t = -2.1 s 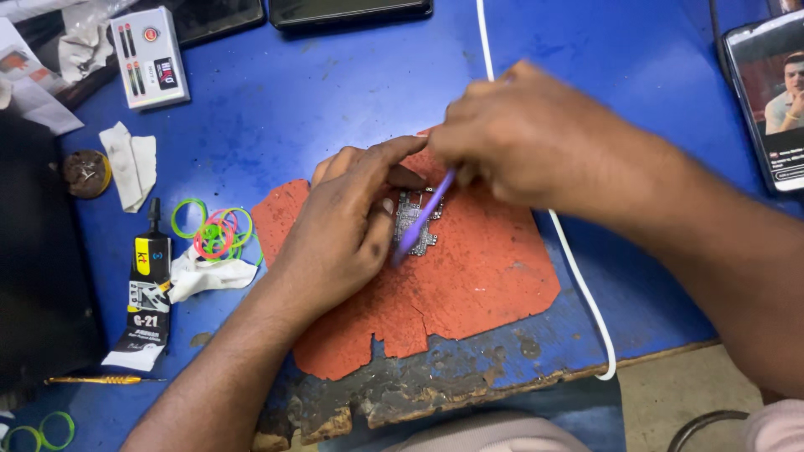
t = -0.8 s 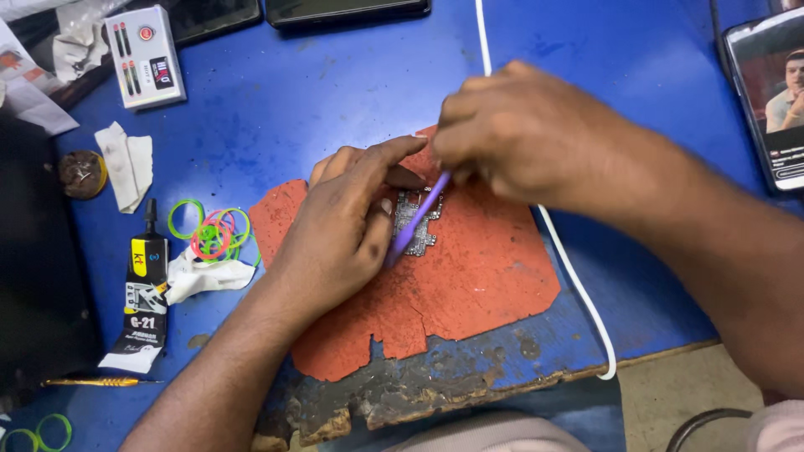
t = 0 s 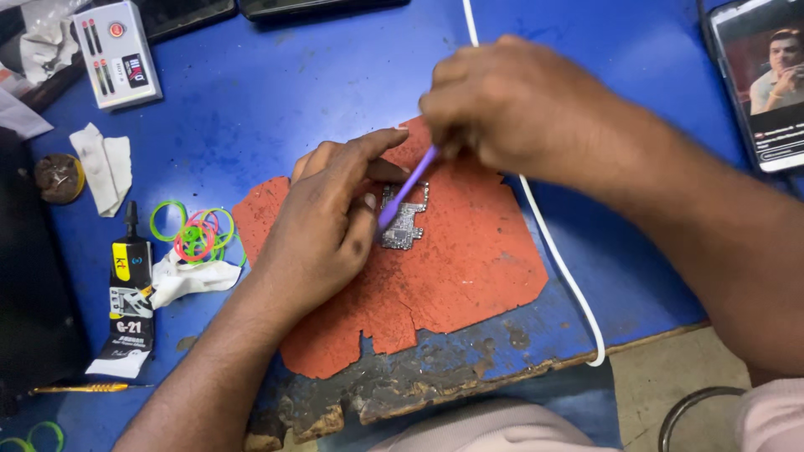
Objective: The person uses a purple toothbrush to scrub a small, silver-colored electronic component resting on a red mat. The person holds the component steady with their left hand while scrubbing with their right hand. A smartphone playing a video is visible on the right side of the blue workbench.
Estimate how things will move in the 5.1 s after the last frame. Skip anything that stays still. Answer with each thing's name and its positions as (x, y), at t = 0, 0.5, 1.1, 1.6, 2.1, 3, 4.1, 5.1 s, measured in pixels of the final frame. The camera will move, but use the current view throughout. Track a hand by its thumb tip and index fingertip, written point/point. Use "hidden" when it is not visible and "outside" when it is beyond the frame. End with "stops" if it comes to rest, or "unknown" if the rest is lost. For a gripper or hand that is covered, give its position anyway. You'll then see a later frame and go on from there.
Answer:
purple toothbrush: (421, 169) (416, 178) (424, 162) (419, 182) (425, 172) (426, 182) (441, 166) (448, 161)
right hand: (446, 139)/(448, 141) (449, 156)/(434, 157) (459, 134)/(453, 135) (461, 159)/(444, 163) (476, 147)/(459, 140) (473, 154)/(458, 149) (482, 133)/(470, 128) (492, 125)/(475, 124)

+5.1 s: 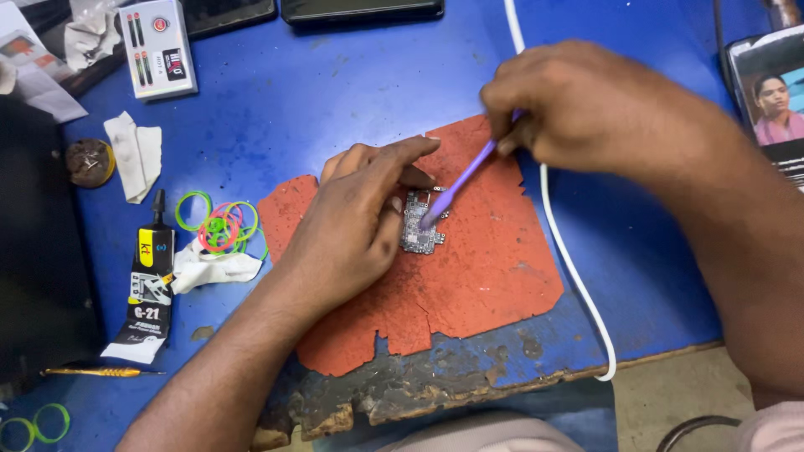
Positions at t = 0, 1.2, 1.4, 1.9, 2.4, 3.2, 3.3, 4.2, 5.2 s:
purple toothbrush: (472, 168) (449, 200) (464, 178) (451, 184) (443, 189) (455, 160) (450, 177) (454, 180) (464, 176)
right hand: (518, 137)/(502, 134) (507, 174)/(482, 178) (515, 151)/(501, 147) (492, 156)/(477, 156) (489, 170)/(465, 171) (503, 128)/(491, 129) (497, 163)/(481, 168) (508, 153)/(482, 150) (504, 145)/(496, 144)

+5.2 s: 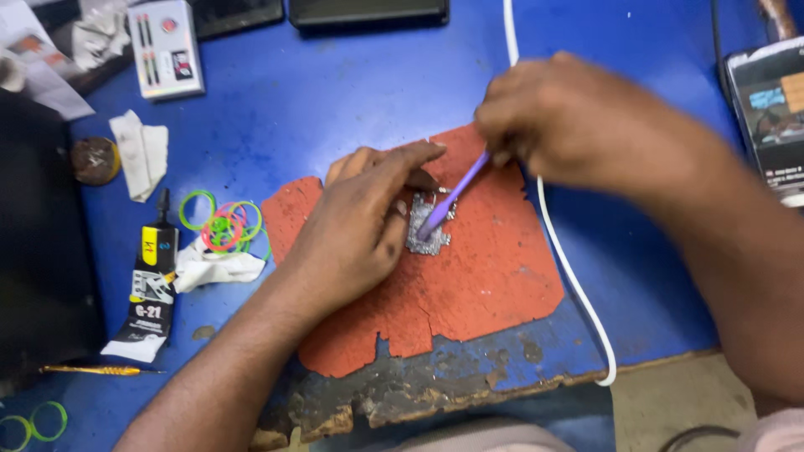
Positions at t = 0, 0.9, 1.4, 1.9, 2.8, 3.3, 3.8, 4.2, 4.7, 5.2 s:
purple toothbrush: (467, 178) (464, 183) (461, 189) (470, 178) (444, 235) (467, 192) (438, 232) (441, 220) (440, 201) (440, 209)
small silver circuit board: (428, 223) (428, 219) (432, 222) (427, 220) (423, 241) stops
left hand: (394, 209)/(438, 145) (389, 207)/(432, 142) (398, 207)/(439, 146) (388, 199)/(432, 141) (376, 203)/(427, 158) (379, 206)/(421, 177) (382, 202)/(418, 157) (384, 205)/(427, 133) stops
right hand: (507, 148)/(499, 147) (513, 157)/(500, 148) (513, 159)/(500, 157) (522, 144)/(507, 142) (472, 220)/(474, 198) (493, 167)/(479, 152) (476, 203)/(452, 191) (477, 192)/(458, 180) (474, 183)/(455, 168) (474, 190)/(464, 182)

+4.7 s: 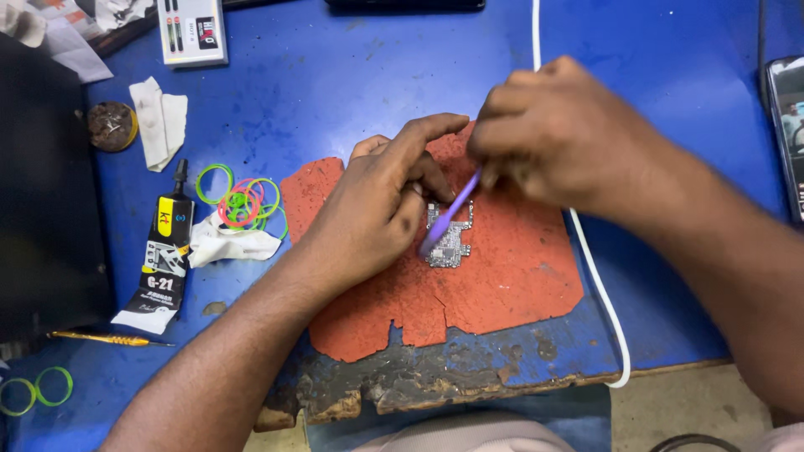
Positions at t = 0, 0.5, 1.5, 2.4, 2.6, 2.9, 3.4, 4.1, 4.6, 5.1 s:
purple toothbrush: (464, 195) (464, 202) (476, 196) (470, 222) (493, 183) (488, 185) (457, 219) (459, 213) (466, 190) (465, 202)
right hand: (499, 178)/(483, 161) (500, 185)/(491, 176) (507, 173)/(497, 164) (506, 194)/(499, 185) (526, 155)/(508, 142) (521, 163)/(508, 149) (486, 194)/(478, 186) (492, 193)/(476, 183) (505, 169)/(485, 164) (499, 184)/(486, 171)

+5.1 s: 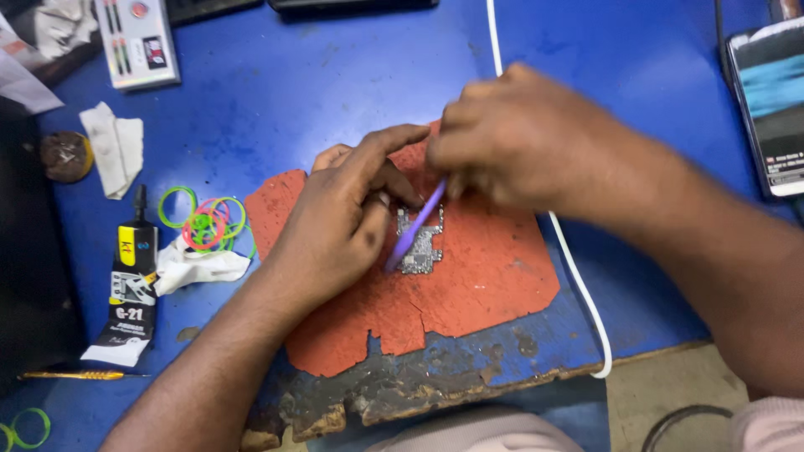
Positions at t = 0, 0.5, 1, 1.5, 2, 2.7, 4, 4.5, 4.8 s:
purple toothbrush: (431, 205) (437, 187) (432, 203) (441, 186) (428, 216) (430, 215) (430, 219) (451, 184) (447, 188)
right hand: (463, 183)/(448, 171) (468, 166)/(454, 161) (464, 182)/(449, 173) (473, 162)/(453, 155) (459, 193)/(443, 181) (462, 193)/(448, 178) (462, 191)/(455, 183) (470, 160)/(467, 144) (470, 167)/(454, 153)

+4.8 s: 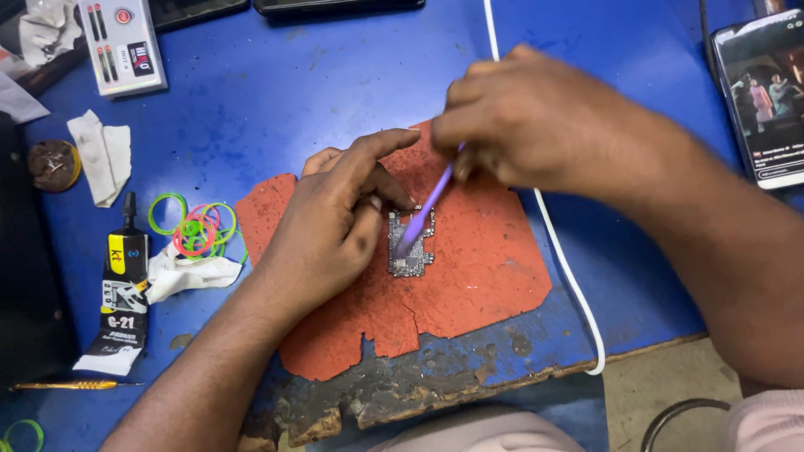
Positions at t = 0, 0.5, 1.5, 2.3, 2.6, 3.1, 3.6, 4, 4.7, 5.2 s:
purple toothbrush: (438, 190) (425, 212) (423, 218) (430, 184) (430, 203) (426, 205) (440, 194) (445, 183) (445, 180) (413, 231)
right hand: (461, 168)/(444, 154) (451, 187)/(436, 181) (460, 194)/(437, 184) (468, 154)/(446, 151) (463, 180)/(440, 170) (457, 187)/(430, 175) (471, 167)/(451, 161) (471, 152)/(458, 142) (469, 150)/(453, 137) (449, 201)/(429, 196)

